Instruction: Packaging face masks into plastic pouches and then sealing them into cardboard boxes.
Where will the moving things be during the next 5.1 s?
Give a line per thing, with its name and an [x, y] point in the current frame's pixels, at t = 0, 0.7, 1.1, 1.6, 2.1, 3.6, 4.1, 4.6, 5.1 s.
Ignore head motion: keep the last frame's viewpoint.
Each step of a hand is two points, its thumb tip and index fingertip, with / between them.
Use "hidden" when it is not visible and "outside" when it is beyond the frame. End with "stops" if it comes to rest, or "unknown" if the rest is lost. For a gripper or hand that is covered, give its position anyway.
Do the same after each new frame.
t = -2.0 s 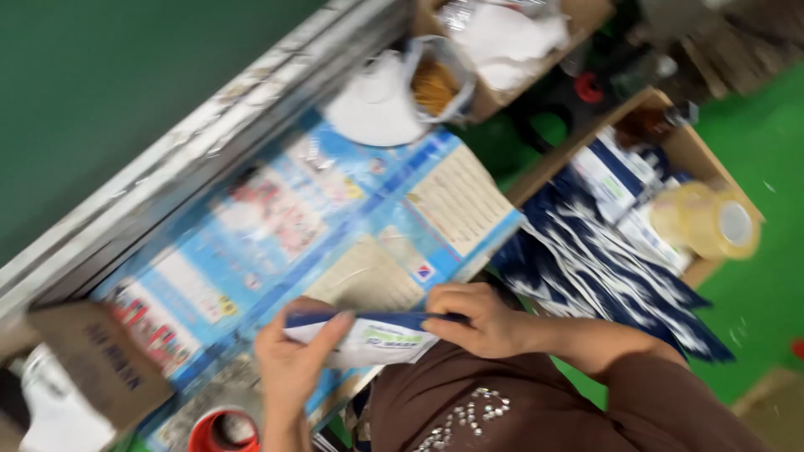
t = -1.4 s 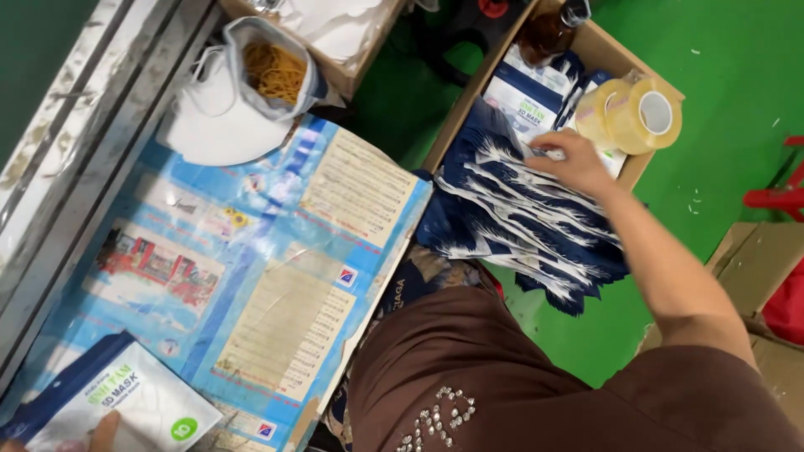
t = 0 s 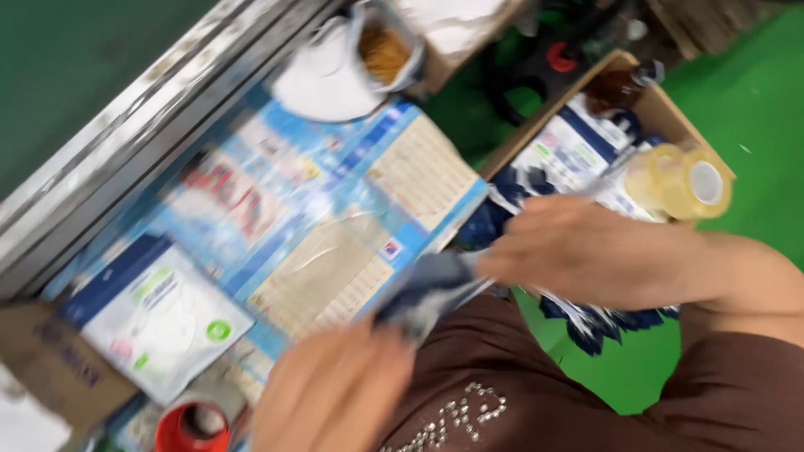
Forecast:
stack of empty mask pouches: [427, 289] [289, 309] [277, 276] [235, 208] [231, 190] stops
bunch of white face masks: hidden hidden hidden hidden hidden outside outside [191, 206] [287, 287]
left hand: [447, 432]/[374, 316] [264, 309]/[249, 276] [248, 286]/[250, 267] [225, 233]/[206, 233] [267, 237]/[209, 233] [230, 239]/[203, 238] [234, 239]/[213, 236] [245, 253]/[206, 240] [322, 311]/[291, 270]
right hand: [529, 267]/[490, 263] [302, 270]/[295, 263] [380, 33]/[379, 39] [335, 79]/[318, 49] [143, 114]/[118, 83] [134, 76]/outside outside [285, 177]/[255, 142] [350, 294]/[328, 264]

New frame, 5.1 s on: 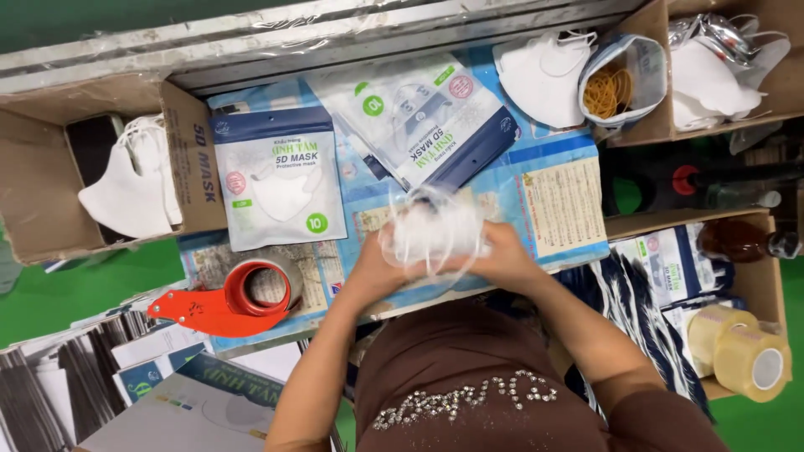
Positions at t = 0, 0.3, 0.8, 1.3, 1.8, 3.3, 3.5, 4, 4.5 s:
bunch of white face masks: [435, 234] [435, 255] [450, 274] [485, 293] [555, 174] hidden hidden hidden hidden
white and navy mask pouch: hidden hidden hidden hidden [458, 96] [481, 233] [507, 246] [512, 252] [492, 273]
left hand: [430, 269]/[423, 217] [431, 293]/[430, 240] [443, 283]/[442, 250] [462, 296]/[476, 274] [461, 165]/[464, 152] [519, 278]/[512, 253] [519, 257]/[513, 208] [492, 230]/[505, 223] [498, 250]/[497, 246]
right hand: [452, 270]/[449, 232] [471, 270]/[460, 227] [457, 271]/[459, 249] [469, 274]/[459, 232] [520, 185]/[505, 175] [494, 256]/[494, 241] [505, 261]/[497, 259] [513, 245]/[503, 235] [492, 250]/[511, 215]

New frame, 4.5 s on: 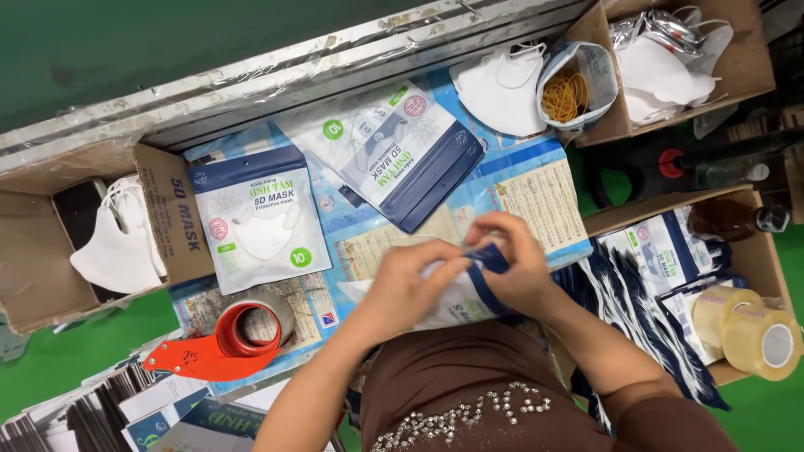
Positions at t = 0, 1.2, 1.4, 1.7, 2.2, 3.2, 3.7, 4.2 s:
white and navy mask pouch: [446, 293] [438, 274] [438, 277] [444, 256] [241, 207] [248, 203] stops
left hand: [465, 265]/[465, 260] [463, 259]/[460, 253] [449, 248]/[441, 245] [411, 234]/[395, 215] [246, 215]/[181, 198] [403, 203]/[358, 157] [407, 189]/[369, 146] [390, 186]/[349, 153]
right hand: [464, 264]/[476, 228] [470, 275]/[466, 266] [474, 284]/[474, 272] [501, 264]/[500, 257] [452, 273]/[449, 267] outside outside outside

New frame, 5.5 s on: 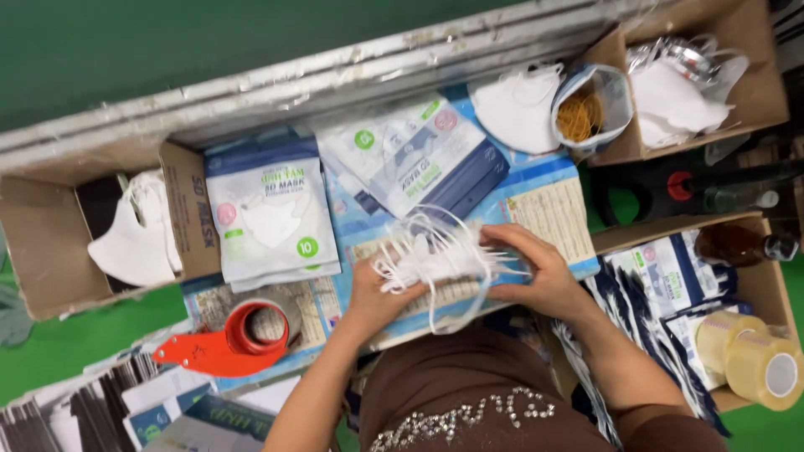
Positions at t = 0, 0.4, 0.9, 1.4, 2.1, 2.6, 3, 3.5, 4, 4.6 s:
bunch of white face masks: [433, 261] [572, 299] [479, 309] [594, 204] [579, 204] [541, 228] [495, 322] hidden hidden hidden
white and navy mask pouch: hidden hidden hidden [449, 150] [462, 142] [447, 171] [420, 247] [462, 298] [479, 302] [453, 298]
left hand: [436, 278]/[427, 247] [420, 314]/[426, 271] [458, 319]/[464, 290] [445, 200]/[448, 188] [460, 180]/[464, 164] [453, 211]/[447, 207] [488, 287]/[470, 263] [520, 335]/[507, 287] [483, 296]/[473, 293] [421, 269]/[414, 260]
right hand: [477, 291]/[477, 229] [483, 328]/[484, 290] [472, 301]/[468, 270] [518, 231]/[505, 207] [505, 226]/[500, 206] [481, 238]/[475, 221] [480, 279]/[477, 260] [494, 302]/[488, 300] [486, 304]/[482, 287] [509, 304]/[503, 298]

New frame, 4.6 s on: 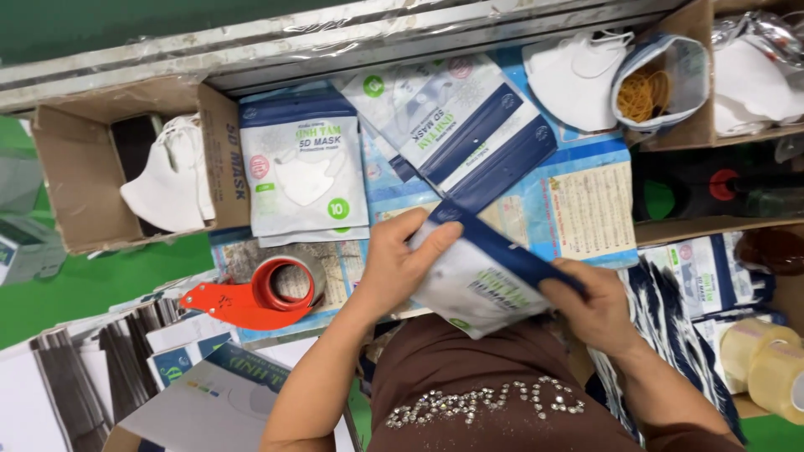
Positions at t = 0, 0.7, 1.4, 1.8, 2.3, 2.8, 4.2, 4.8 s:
white and navy mask pouch: [484, 276] [309, 154] [280, 206] stops
white cardboard mask box: [201, 404] [201, 404] [201, 404] outside outside outside outside outside
orange tape dispenser: [260, 295] [260, 295] [260, 295] [260, 295] [260, 295] [260, 295] [242, 383] [256, 448]
left hand: [462, 241]/[453, 231] [308, 164]/[281, 142] [188, 319]/[149, 272] outside outside outside outside outside
right hand: [537, 291]/[532, 284] [496, 259]/[497, 249] [488, 278]/[488, 271] [412, 337]/[405, 327] outside [200, 379]/[188, 373] [265, 373]/[252, 363] [280, 440]/[256, 420]

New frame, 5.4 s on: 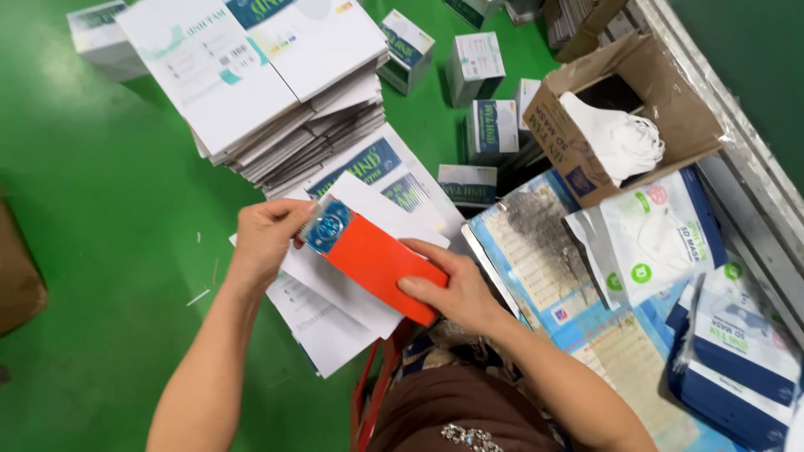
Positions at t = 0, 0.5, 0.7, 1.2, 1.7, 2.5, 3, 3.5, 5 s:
white cardboard mask box: [358, 257] [338, 252] [341, 246] [343, 243] [300, 257] outside hidden hidden hidden
orange tape dispenser: [374, 261] [377, 265] [381, 263] [457, 323] [475, 252] [493, 230] stops
bunch of white face masks: hidden hidden hidden hidden hidden hidden outside outside [688, 373]
left hand: [308, 205]/[313, 207] [295, 202]/[297, 204] [304, 200]/[281, 191] [314, 207]/[295, 207] [253, 252]/[248, 254] outside [593, 284]/[616, 264] [621, 331]/[626, 320] [630, 365]/[630, 349]
right hand: [405, 287]/[404, 248] [391, 275]/[402, 243] [395, 269]/[407, 239] [459, 331]/[462, 296] [457, 292]/[478, 254] [495, 335]/[509, 311] [611, 340]/[647, 318] outside [653, 406]/[678, 379]

